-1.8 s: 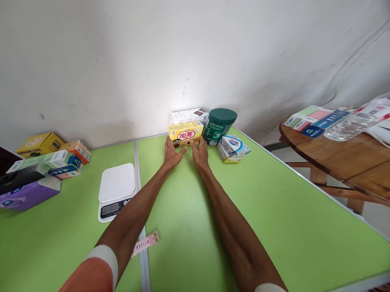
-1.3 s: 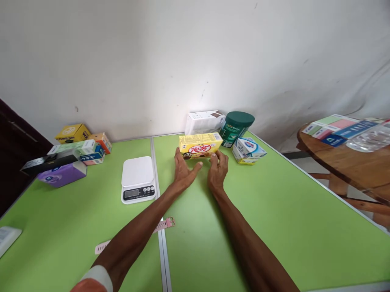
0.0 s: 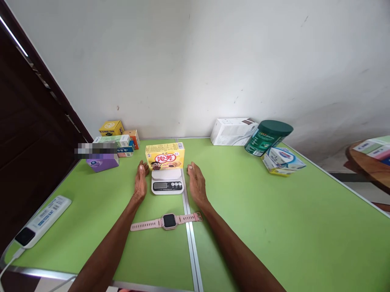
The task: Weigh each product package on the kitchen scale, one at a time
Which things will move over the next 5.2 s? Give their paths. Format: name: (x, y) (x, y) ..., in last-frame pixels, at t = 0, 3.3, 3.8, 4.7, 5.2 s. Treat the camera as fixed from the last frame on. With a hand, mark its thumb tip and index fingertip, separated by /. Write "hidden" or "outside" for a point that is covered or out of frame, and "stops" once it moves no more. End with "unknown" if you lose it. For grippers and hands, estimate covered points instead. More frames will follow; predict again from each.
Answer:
yellow snack box: (165, 156) (165, 156) (151, 155) (104, 169) (95, 169)
left hand: (139, 164)/(143, 160) (152, 166)/(143, 155) (134, 165)/(133, 154) (109, 177)/(81, 176) (210, 182)/(201, 163)
right hand: (191, 167)/(188, 162) (190, 161)/(187, 154) (164, 158)/(161, 150) unknown

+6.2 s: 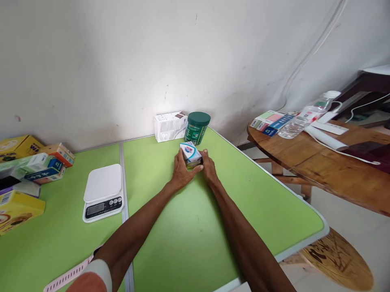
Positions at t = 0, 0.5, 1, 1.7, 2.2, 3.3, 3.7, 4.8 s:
white and blue soap pack: (191, 154) (154, 170) (154, 171) (152, 178) (152, 178) (103, 179) stops
left hand: (203, 168)/(181, 148) (163, 182)/(149, 163) (161, 187)/(146, 163) (149, 191)/(140, 169) (148, 192)/(145, 176) (101, 195)/(87, 169) (60, 190)/(65, 184) (65, 193)/(69, 181)
right hand: (204, 147)/(190, 154) (169, 172)/(157, 173) (161, 158)/(155, 162) (162, 174)/(163, 182) (163, 174)/(160, 182) (115, 174)/(119, 171) (136, 173)/(139, 170) (131, 174)/(133, 170)

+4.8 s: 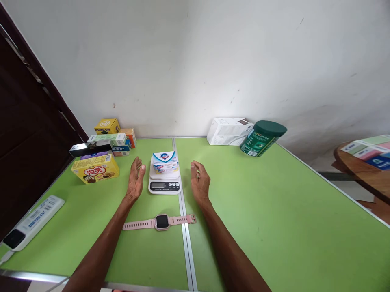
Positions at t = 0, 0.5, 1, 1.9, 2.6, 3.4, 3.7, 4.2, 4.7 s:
white and blue soap pack: (165, 164) (166, 161) (157, 159) (129, 154) (123, 154) stops
white carton with brown squares: (229, 131) (229, 131) (229, 131) (229, 131) (229, 131) (229, 131) (232, 130) (229, 134) (217, 148)
left hand: (143, 164)/(139, 157) (162, 164)/(156, 158) (153, 162)/(149, 154) (129, 151)/(119, 152) (130, 165)/(123, 165) (219, 145)/(201, 131) unknown
right hand: (192, 165)/(190, 162) (177, 161)/(171, 161) (163, 157)/(162, 158) (135, 155)/(134, 158) (129, 157)/(130, 160) (232, 149)/(233, 147) (230, 144)/(239, 138) (231, 144)/(239, 139) (226, 161)/(227, 161)

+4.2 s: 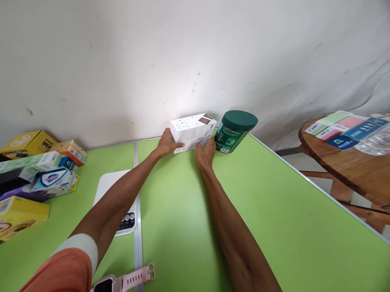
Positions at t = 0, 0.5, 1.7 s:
white carton with brown squares: (193, 132) (179, 153) (114, 176)
left hand: (185, 147)/(174, 133) (169, 169)/(160, 149) unknown
right hand: (197, 143)/(206, 135) (191, 169)/(193, 168) (147, 185)/(147, 179)

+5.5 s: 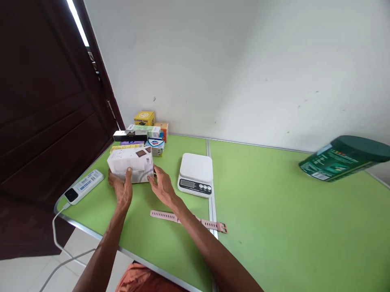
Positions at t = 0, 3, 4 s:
green lidded tub: (341, 159) (224, 150) (197, 152)
left hand: (130, 167)/(111, 166) (233, 174)/(215, 150) (177, 154)/(175, 151)
right hand: (148, 177)/(147, 166) (253, 162)/(233, 160) (226, 164)/(219, 161)

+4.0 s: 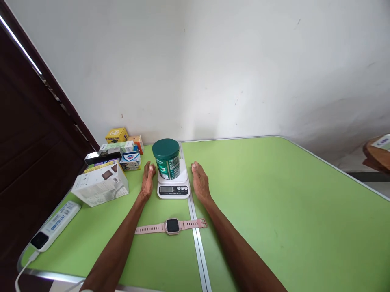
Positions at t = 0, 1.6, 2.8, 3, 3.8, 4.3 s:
green lidded tub: (167, 159) (167, 159) (169, 160) (148, 173) (88, 212) (85, 207)
left hand: (151, 165)/(152, 162) (157, 169)/(156, 166) (180, 175)/(161, 158) (162, 192)/(139, 173) (102, 218)/(84, 214) (100, 211)/(82, 204)
right hand: (193, 164)/(191, 162) (195, 166)/(189, 170) (175, 164)/(173, 160) (157, 182)/(156, 176) unknown

